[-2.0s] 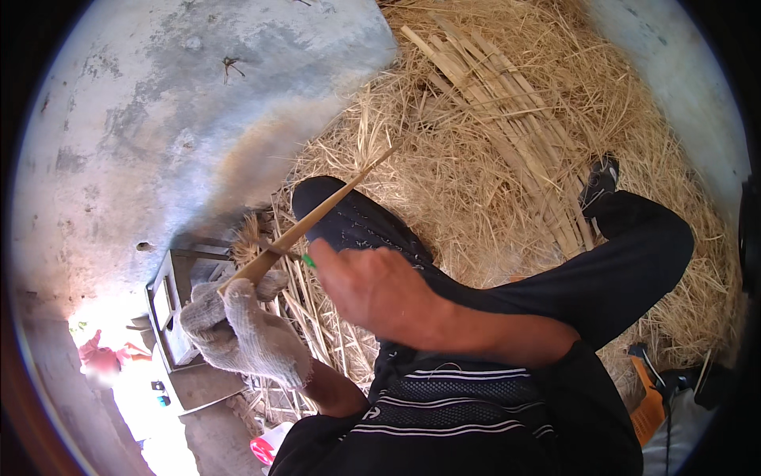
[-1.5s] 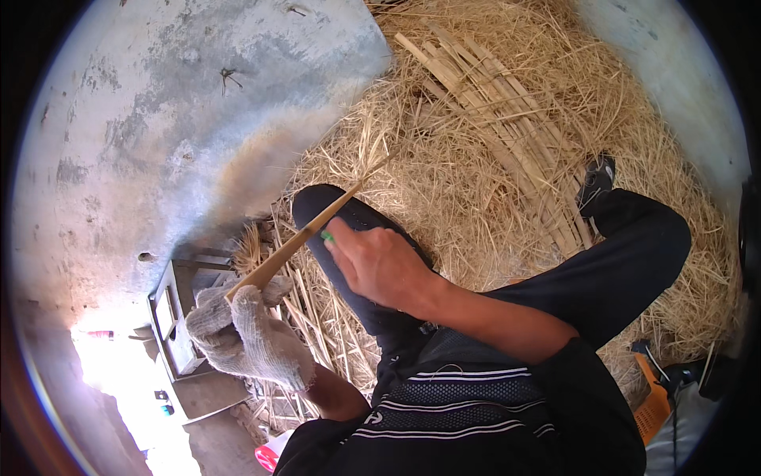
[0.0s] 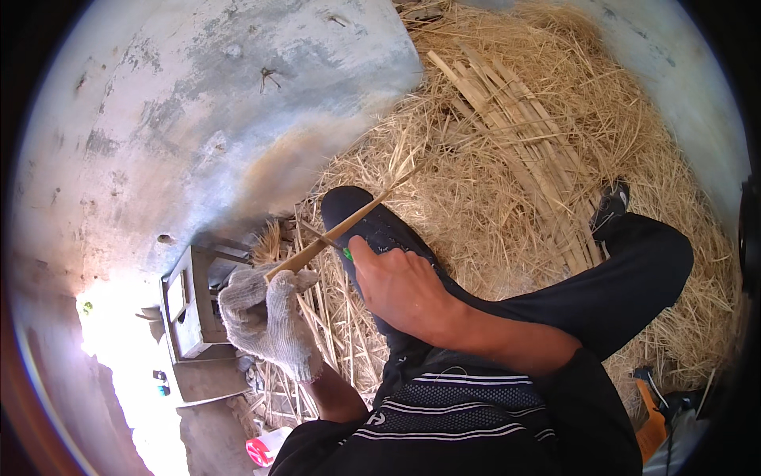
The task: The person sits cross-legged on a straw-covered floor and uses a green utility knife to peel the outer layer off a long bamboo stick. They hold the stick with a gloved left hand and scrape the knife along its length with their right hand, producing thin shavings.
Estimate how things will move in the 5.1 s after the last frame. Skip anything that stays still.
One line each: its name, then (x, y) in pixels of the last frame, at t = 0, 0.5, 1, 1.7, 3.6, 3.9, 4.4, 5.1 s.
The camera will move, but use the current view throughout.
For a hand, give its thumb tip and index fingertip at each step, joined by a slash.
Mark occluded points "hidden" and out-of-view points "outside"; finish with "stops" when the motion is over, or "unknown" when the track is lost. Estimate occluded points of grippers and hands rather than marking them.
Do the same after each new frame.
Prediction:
long bamboo stick: (342, 227) (340, 229) (344, 234) (363, 222) (351, 227) (339, 225) stops
green utility knife: (347, 253) (357, 247) (339, 279) (347, 274) (352, 253) (353, 243) (349, 249) (401, 208)
left hand: (275, 273)/(265, 280) (278, 275)/(267, 284) (294, 280)/(279, 281) (321, 276)/(291, 273) (307, 267)/(284, 268) (288, 262)/(270, 267) (277, 272)/(266, 272) (269, 267)/(263, 270)
right hand: (362, 268)/(368, 256) (370, 262)/(375, 252) (360, 298)/(353, 273) (355, 287)/(366, 274) (371, 250)/(377, 243) (358, 251)/(368, 242) (355, 253)/(365, 247) (394, 219)/(404, 215)

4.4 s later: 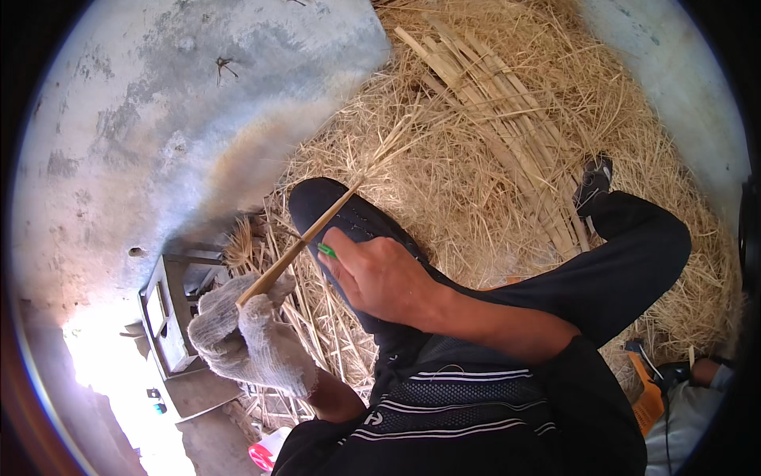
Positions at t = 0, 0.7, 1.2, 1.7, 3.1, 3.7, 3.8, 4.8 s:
long bamboo stick: (314, 231) (311, 229) (326, 226) (317, 226) (324, 230) (330, 224) (328, 225) (326, 236)
green utility knife: (326, 250) (379, 196) (367, 213) (337, 229) (332, 235) (388, 206) (346, 225) (354, 225)
left hand: (246, 297)/(234, 297) (237, 291)/(231, 293) (249, 285)/(245, 306) (244, 287)/(241, 300) (246, 288)/(245, 297) (253, 280)/(242, 288) (253, 279)/(243, 287) (280, 286)/(269, 295)
right hand: (333, 254)/(343, 245) (373, 209)/(383, 204) (360, 227)/(371, 222) (342, 239)/(351, 227) (341, 235)/(347, 220) (380, 214)/(390, 207) (350, 237)/(362, 226) (357, 243)/(369, 233)

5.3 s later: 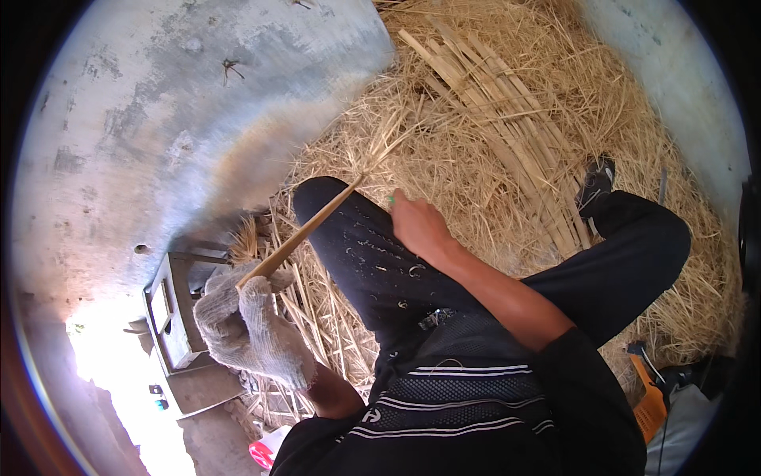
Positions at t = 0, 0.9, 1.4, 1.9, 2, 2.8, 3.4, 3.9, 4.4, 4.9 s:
long bamboo stick: (314, 223) (262, 101) (272, 103) (288, 98) (297, 110) (358, 87) (324, 91) (264, 117) (249, 133) (258, 118)
green utility knife: (391, 200) (395, 167) (392, 169) (474, 202) (490, 221) (489, 214) stops
long knife with wooden handle: (662, 188) (662, 188) (662, 188) (662, 188) (662, 188) (658, 217) (665, 218) (431, 98) (347, 126) (378, 148)
left hand: (244, 277)/(243, 284) (177, 61)/(194, 59) (179, 67)/(192, 64) (202, 79)/(188, 81) (189, 84)/(188, 94) (213, 29)/(247, 54) (222, 47)/(252, 68) (217, 48)/(236, 69) (190, 76)/(212, 89) (189, 66)/(212, 77)
right hand: (384, 213)/(392, 212) (379, 176)/(390, 181) (379, 179)/(386, 177) (469, 210)/(475, 201) (465, 205)/(472, 198) (635, 256)/(641, 262) (679, 237)/(675, 237) (501, 230)/(511, 210) (422, 219)/(437, 206) (430, 203)/(432, 209)

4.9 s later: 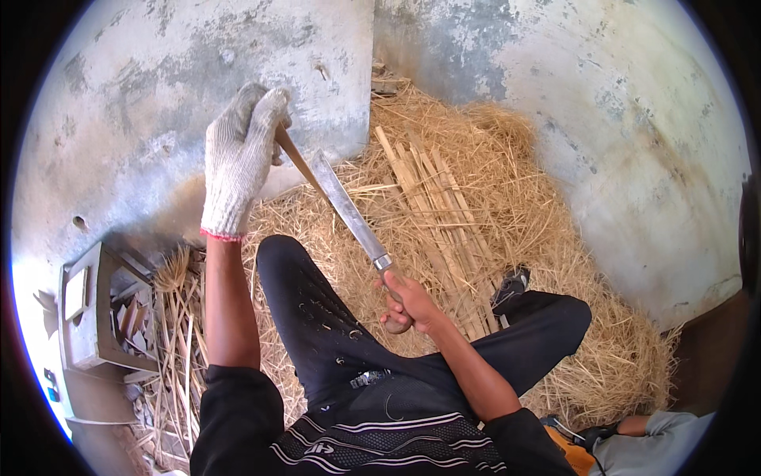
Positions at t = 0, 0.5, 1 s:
long knife with wooden handle: (357, 226) (350, 235) (363, 245)
right hand: (379, 281)/(377, 287) (371, 297)/(377, 290) (385, 293)/(387, 280)

